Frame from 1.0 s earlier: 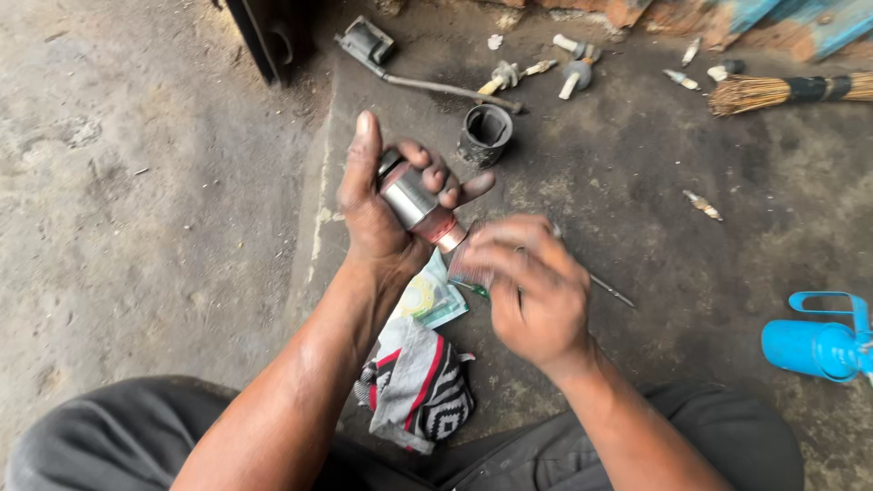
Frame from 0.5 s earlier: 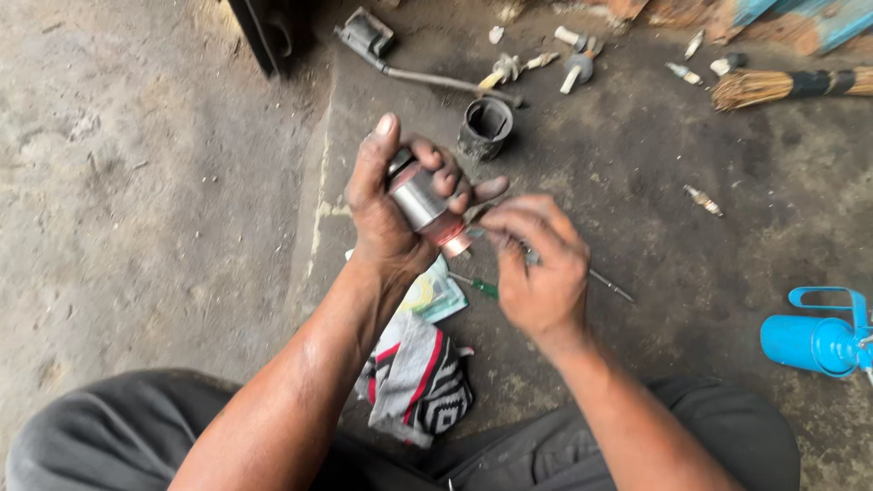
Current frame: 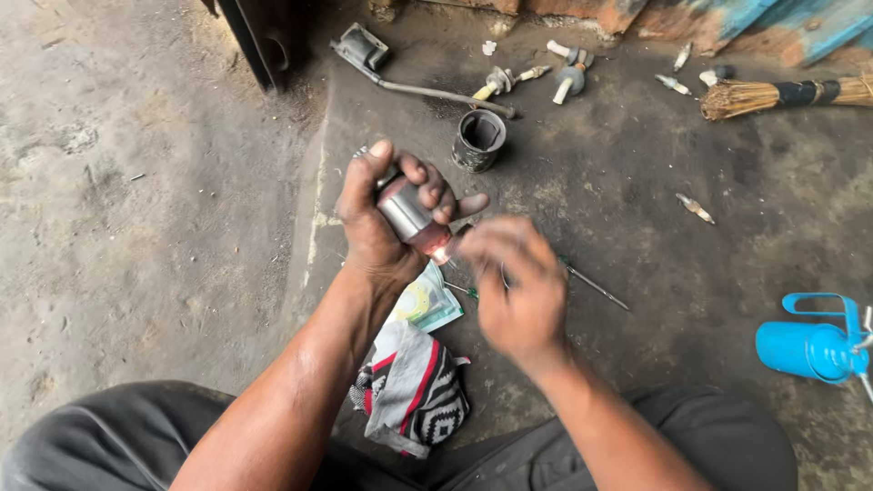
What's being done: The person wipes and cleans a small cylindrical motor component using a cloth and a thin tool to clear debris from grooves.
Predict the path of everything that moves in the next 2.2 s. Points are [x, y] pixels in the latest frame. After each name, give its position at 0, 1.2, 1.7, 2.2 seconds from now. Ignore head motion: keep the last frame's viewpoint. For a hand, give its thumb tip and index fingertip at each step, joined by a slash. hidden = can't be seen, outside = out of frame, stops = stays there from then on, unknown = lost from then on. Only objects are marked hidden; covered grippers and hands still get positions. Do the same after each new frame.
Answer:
cylindrical motor armature: [411, 214] [423, 207] [419, 217] [402, 195]
small piece of sandpaper: [462, 245] [459, 228] [452, 270] [496, 300]
left hand: [381, 142]/[414, 173] [369, 139]/[408, 162] [360, 142]/[403, 165] [330, 129]/[392, 155]
right hand: [475, 244]/[470, 237] [466, 227]/[462, 218] [463, 248]/[457, 242] [411, 346]/[450, 346]

